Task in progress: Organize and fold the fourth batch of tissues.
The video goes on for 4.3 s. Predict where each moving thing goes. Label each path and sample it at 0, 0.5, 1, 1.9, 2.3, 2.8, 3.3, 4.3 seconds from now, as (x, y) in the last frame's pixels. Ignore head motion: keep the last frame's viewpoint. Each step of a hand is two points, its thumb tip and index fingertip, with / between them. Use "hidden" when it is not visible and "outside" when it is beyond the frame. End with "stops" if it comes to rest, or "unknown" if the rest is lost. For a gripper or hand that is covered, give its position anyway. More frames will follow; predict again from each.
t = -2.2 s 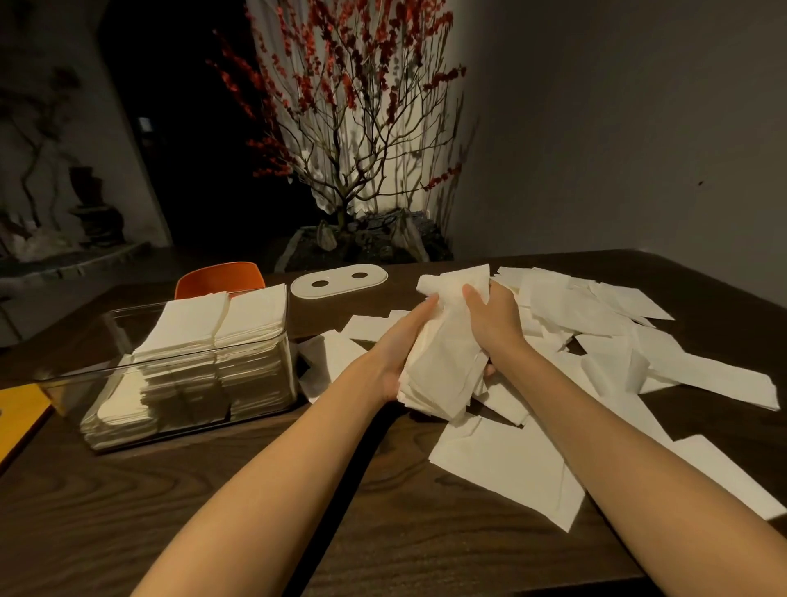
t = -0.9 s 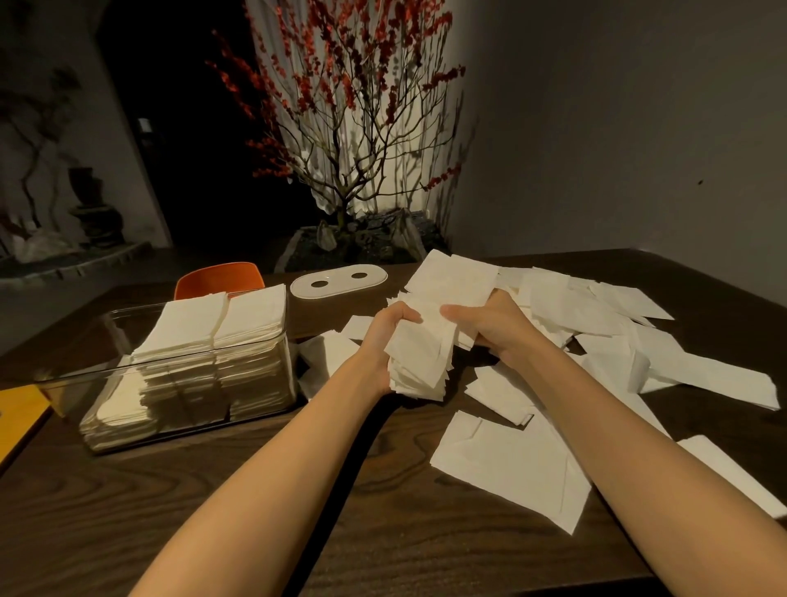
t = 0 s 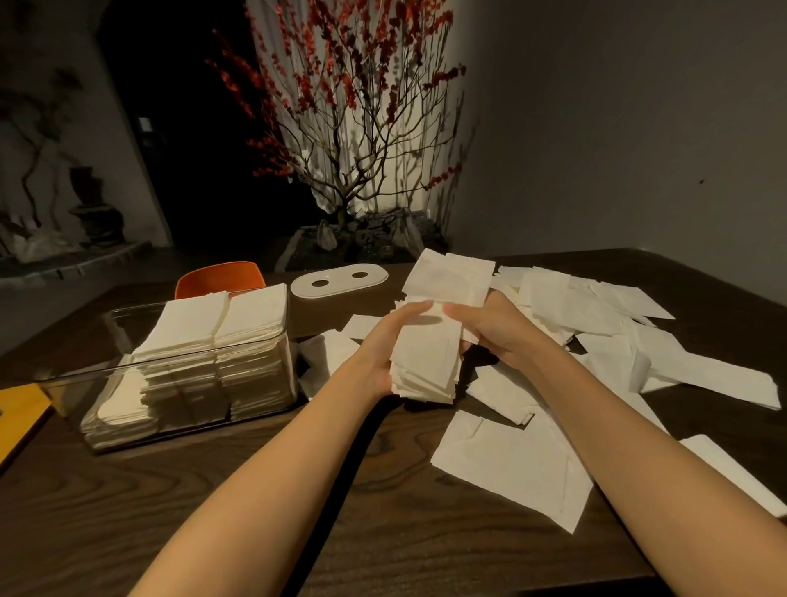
stack of white tissues: (427, 347) (413, 344) (412, 335) (415, 344) (426, 335) (408, 329) (427, 343) (435, 347)
left hand: (435, 307)/(443, 321) (416, 299)/(423, 312) (406, 285)/(420, 301) (418, 300)/(420, 304) (431, 310)/(440, 305) (396, 316)/(405, 313) (408, 343)/(408, 322) (446, 357)/(398, 298)
right hand: (441, 304)/(446, 290) (477, 280)/(475, 285) (406, 301)/(400, 317) (459, 279)/(464, 285) (439, 287)/(432, 299) (428, 343)/(432, 327) (447, 348)/(443, 316) (459, 304)/(455, 307)

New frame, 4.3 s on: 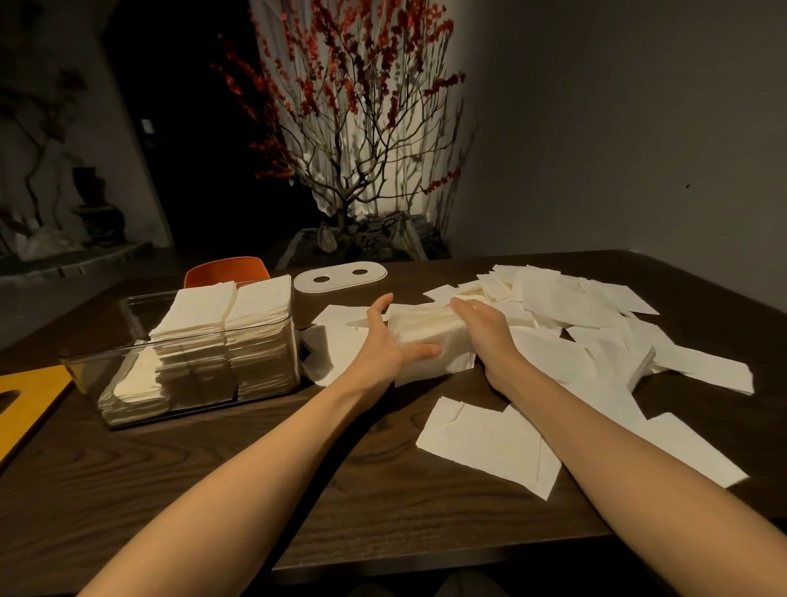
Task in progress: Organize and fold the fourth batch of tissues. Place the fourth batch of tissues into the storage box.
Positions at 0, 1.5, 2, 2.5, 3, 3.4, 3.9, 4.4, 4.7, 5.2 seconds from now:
left hand: (441, 345)/(397, 291) (436, 350)/(391, 305) (438, 347)/(398, 295) (432, 349)/(386, 321) (433, 346)/(397, 321) (419, 347)/(406, 324) (416, 341)/(385, 320) (417, 358)/(408, 338) (424, 346)/(388, 311) (423, 343)/(400, 308)
right hand: (453, 296)/(450, 300) (453, 292)/(440, 297) (451, 299)/(446, 300) (453, 310)/(447, 309) (453, 310)/(444, 310) (453, 310)/(447, 308) (449, 315)/(451, 310) (451, 313)/(442, 311) (445, 303)/(433, 311) (435, 320)/(435, 290)

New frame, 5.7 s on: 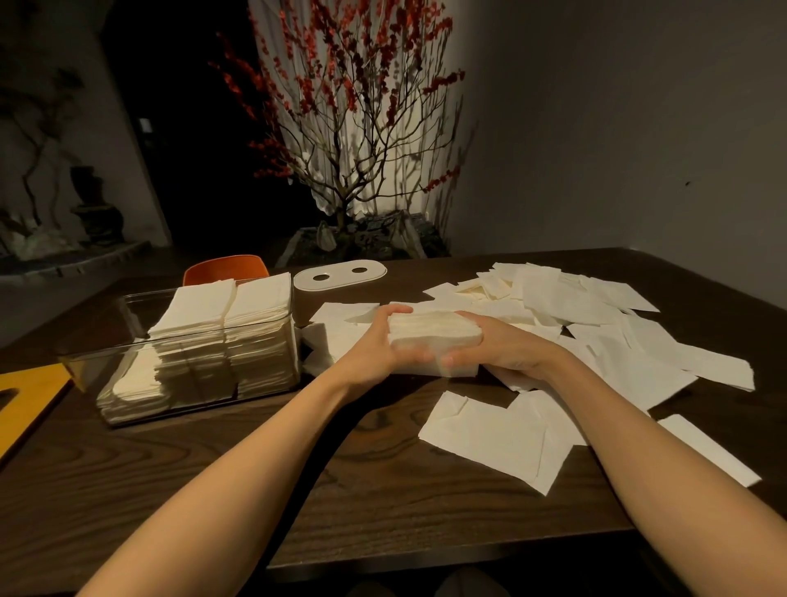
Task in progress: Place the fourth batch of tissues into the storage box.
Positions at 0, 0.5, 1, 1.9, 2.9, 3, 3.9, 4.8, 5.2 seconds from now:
stack of white tissues: (433, 336) (420, 302) (317, 270) (166, 308) (169, 333) (165, 338) (161, 342) (134, 346) (134, 346)
left hand: (438, 350)/(413, 310) (422, 288)/(413, 290) (304, 249)/(276, 282) (133, 285)/(115, 294) (151, 307)/(154, 286) (161, 331)/(180, 311) (150, 347)/(174, 318) (299, 265)/(301, 264) (414, 288)/(415, 288)
right hand: (431, 366)/(431, 323) (439, 268)/(437, 289) (332, 253)/(343, 281) (212, 241)/(213, 267) (195, 306)/(222, 306) (194, 306)/(222, 307) (196, 307)/(209, 305) (321, 261)/(312, 263) (435, 275)/(422, 281)

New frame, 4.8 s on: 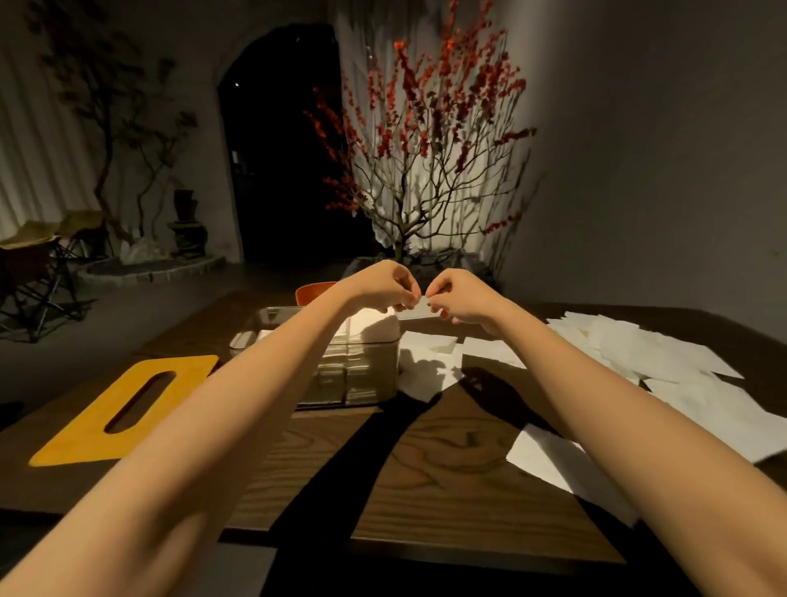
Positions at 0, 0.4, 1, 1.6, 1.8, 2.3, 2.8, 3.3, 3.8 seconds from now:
left hand: (416, 300)/(417, 299) (511, 329)/(511, 329) (712, 479)/(691, 421) (653, 430)/(647, 406) (632, 409)/(630, 404) (782, 499)/(708, 438) (654, 417)/(611, 370) (592, 359)/(566, 338) (543, 337)/(547, 357)
right hand: (434, 298)/(426, 299) (531, 320)/(519, 324) (676, 397)/(683, 420) (688, 404)/(695, 430) (691, 439)/(714, 465) (711, 402)/(718, 432) (679, 374)/(666, 381) (598, 358)/(591, 321) (602, 361)/(603, 326)

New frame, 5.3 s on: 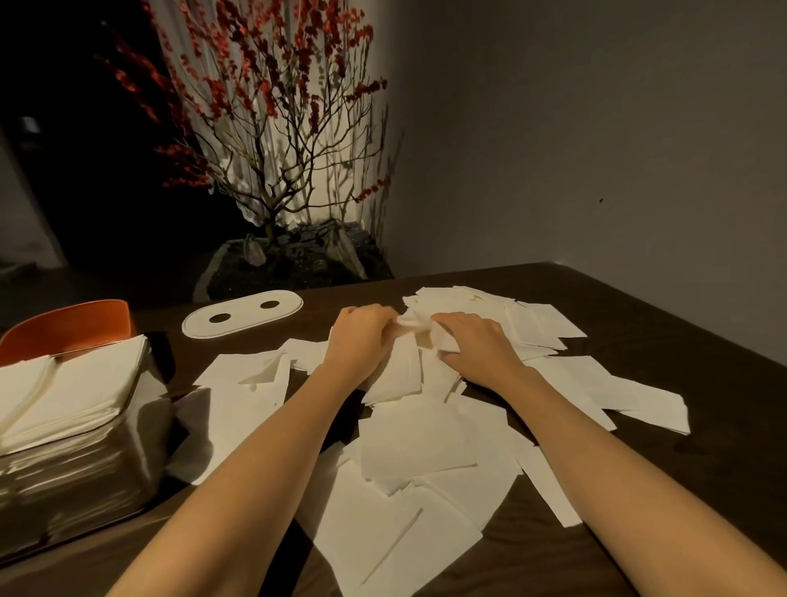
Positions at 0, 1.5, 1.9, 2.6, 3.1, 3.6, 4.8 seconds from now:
bunch of white tissues: (414, 335) (412, 329) (401, 332) (408, 338) (411, 336) (401, 348) (377, 348)
left hand: (394, 315)/(399, 310) (366, 300)/(379, 324) (375, 308)/(383, 311) (368, 356)/(374, 344) (367, 358)/(370, 348) (372, 316)/(396, 333) (337, 289)/(392, 315)
right hand: (434, 347)/(431, 310) (424, 301)/(442, 292) (424, 305)/(447, 297) (428, 307)/(447, 296) (422, 302)/(440, 295) (418, 312)/(438, 303) (387, 305)/(372, 317)

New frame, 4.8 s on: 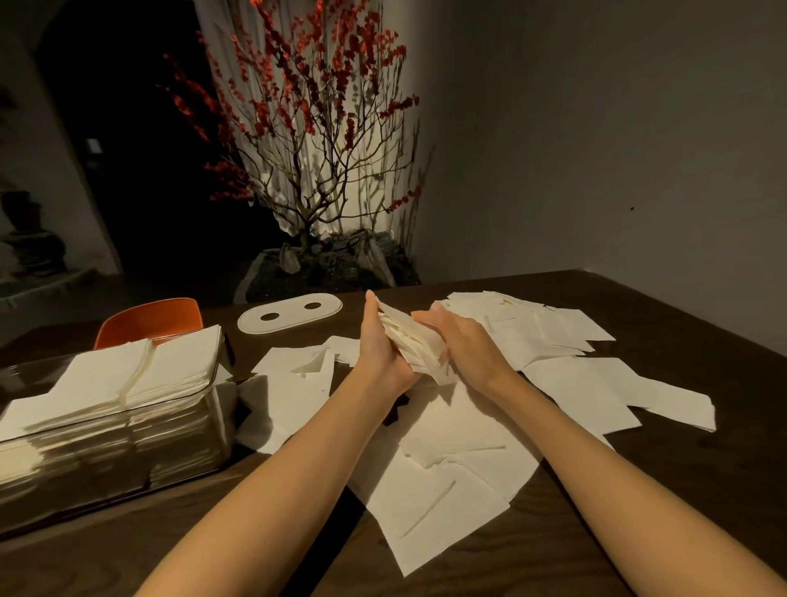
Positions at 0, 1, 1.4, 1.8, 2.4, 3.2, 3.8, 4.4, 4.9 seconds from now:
bunch of white tissues: (414, 341) (424, 342) (416, 348) (419, 341) (413, 338) (387, 360) (376, 351) (426, 341) (430, 346)
left hand: (380, 288)/(427, 313) (380, 312)/(416, 322) (374, 312)/(404, 313) (399, 312)/(412, 315) (408, 316)/(429, 314) (392, 329)/(402, 340) (377, 323)/(387, 324) (402, 303)/(432, 314) (426, 322)/(437, 325)
right hand: (425, 302)/(410, 314) (447, 316)/(445, 311) (431, 341)/(439, 344) (439, 337)/(445, 330) (450, 324)/(439, 337) (467, 390)/(433, 339) (451, 323)/(445, 308) (436, 315)/(435, 310) (449, 317)/(446, 325)

